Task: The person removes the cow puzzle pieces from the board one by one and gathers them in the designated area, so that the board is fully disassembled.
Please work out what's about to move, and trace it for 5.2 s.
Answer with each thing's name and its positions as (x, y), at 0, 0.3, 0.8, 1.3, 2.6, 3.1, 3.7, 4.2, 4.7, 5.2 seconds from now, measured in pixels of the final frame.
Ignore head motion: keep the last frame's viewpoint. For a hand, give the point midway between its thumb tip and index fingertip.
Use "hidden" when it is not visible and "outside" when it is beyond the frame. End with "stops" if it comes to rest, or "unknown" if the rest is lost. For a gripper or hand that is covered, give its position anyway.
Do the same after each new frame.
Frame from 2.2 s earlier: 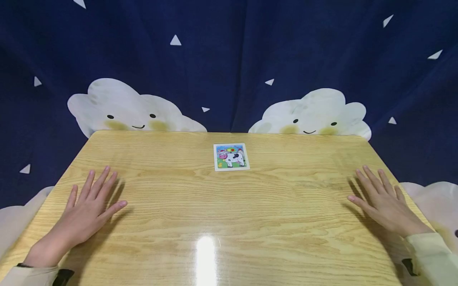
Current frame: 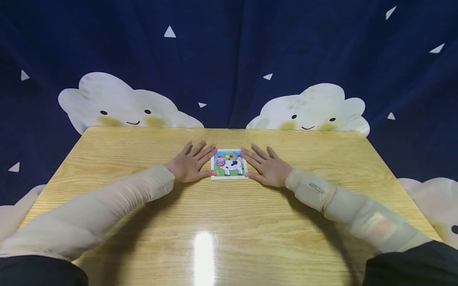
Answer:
square wooden puzzle board: (229, 164) (231, 182) (239, 209) (242, 221) stops
blue corner puzzle piece with red hat: (219, 156) (221, 173) (228, 197) (230, 207) (230, 206) (229, 205) (231, 204) (256, 198) (277, 199) (278, 201)
blue puzzle piece with yellow and red spots: (228, 155) (230, 172) (239, 196) (242, 206) hidden hidden hidden (242, 205) stops
blue corner puzzle piece with barn roof: (238, 155) (240, 172) (250, 196) (253, 206) hidden hidden hidden hidden (254, 205) (254, 205)
puzzle piece with pink cow snout: (220, 163) (222, 182) (228, 208) (231, 219) stops
white cow-body puzzle piece with yellow tab: (229, 163) (231, 182) (239, 208) (242, 219) hidden hidden hidden hidden hidden hidden
puzzle piece with black cow spot: (238, 163) (240, 182) (249, 208) (253, 219) hidden (253, 218) stops
green corner puzzle piece with yellow chick: (220, 172) (222, 191) (229, 221) (231, 233) hidden hidden hidden hidden hidden hidden
left hand: (217, 161) (219, 179) (226, 203) (228, 215) (256, 234) unknown

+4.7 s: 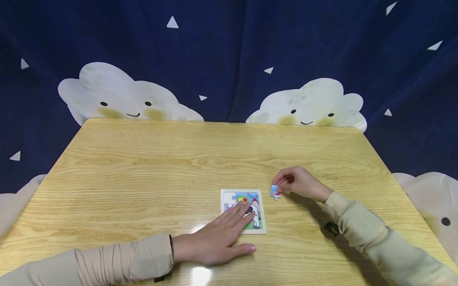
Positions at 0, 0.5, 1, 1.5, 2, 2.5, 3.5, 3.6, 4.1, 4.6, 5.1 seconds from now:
blue puzzle piece with yellow and red spots: (242, 197) (242, 197) (242, 197) (242, 198) (242, 197) (242, 197) (289, 192) (295, 192) (302, 193) stops
right hand: (277, 188) (278, 187) (254, 192) (244, 191) (243, 192) (242, 194) (292, 188) (298, 188) (304, 188) (291, 189) (261, 191)

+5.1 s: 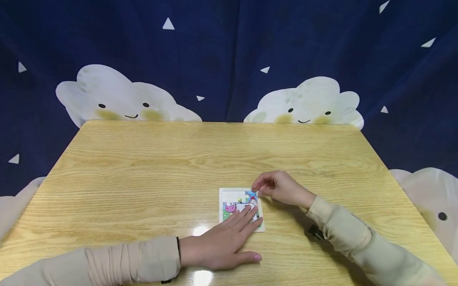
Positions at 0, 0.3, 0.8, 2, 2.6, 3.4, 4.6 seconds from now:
blue corner puzzle piece with barn roof: (252, 196) (252, 196) (253, 195) (266, 195) (312, 195) (328, 193) (330, 193)
right hand: (259, 190) (255, 190) (255, 189) (267, 191) (313, 190) (329, 188) (244, 197)

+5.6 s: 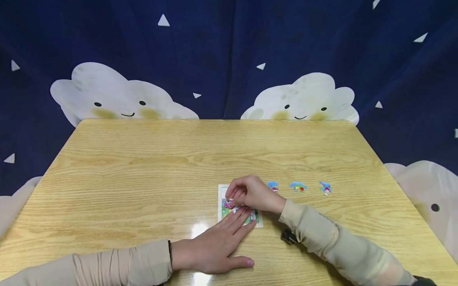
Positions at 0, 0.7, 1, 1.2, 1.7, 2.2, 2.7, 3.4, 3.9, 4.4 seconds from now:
puzzle piece with pink cow snout: (229, 204) (249, 197) (267, 198) (275, 200) (279, 205) stops
right hand: (231, 200) (251, 193) (270, 194) (278, 197) (283, 202) (282, 201) (262, 196) (242, 196) (242, 195) (241, 199)

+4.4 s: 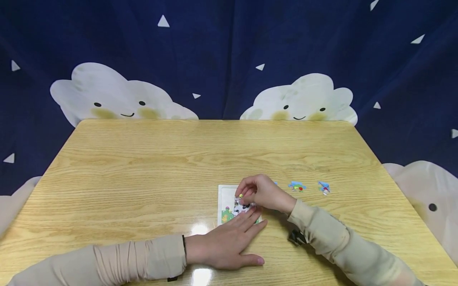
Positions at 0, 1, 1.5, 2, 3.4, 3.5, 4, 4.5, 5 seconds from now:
white cow-body puzzle piece with yellow tab: (240, 203) (278, 204) (299, 206) (301, 209) hidden hidden hidden hidden hidden
puzzle piece with black cow spot: (248, 206) (248, 206) (248, 206) (248, 206) (249, 205) (250, 204) (250, 206) (251, 204) (272, 206)
right hand: (241, 199) (279, 196) (299, 198) (301, 201) (255, 199) (255, 199) (254, 200) (254, 202) (275, 200)

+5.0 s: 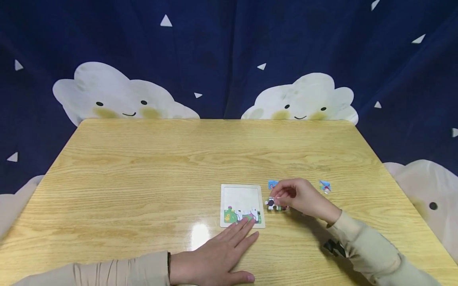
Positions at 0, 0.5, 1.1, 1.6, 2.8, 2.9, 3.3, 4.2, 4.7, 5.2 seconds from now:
puzzle piece with black cow spot: (273, 204) (314, 205) (330, 207) hidden (331, 209) stops
green corner puzzle piece with yellow chick: (230, 215) (230, 215) (230, 215) (230, 215) (229, 216) (230, 216) (230, 216) (250, 214) (278, 220) (285, 230)
right hand: (276, 199) (316, 199) (332, 203) (322, 204) (235, 207) (235, 207) (233, 207) (252, 207) (279, 214) (284, 221)

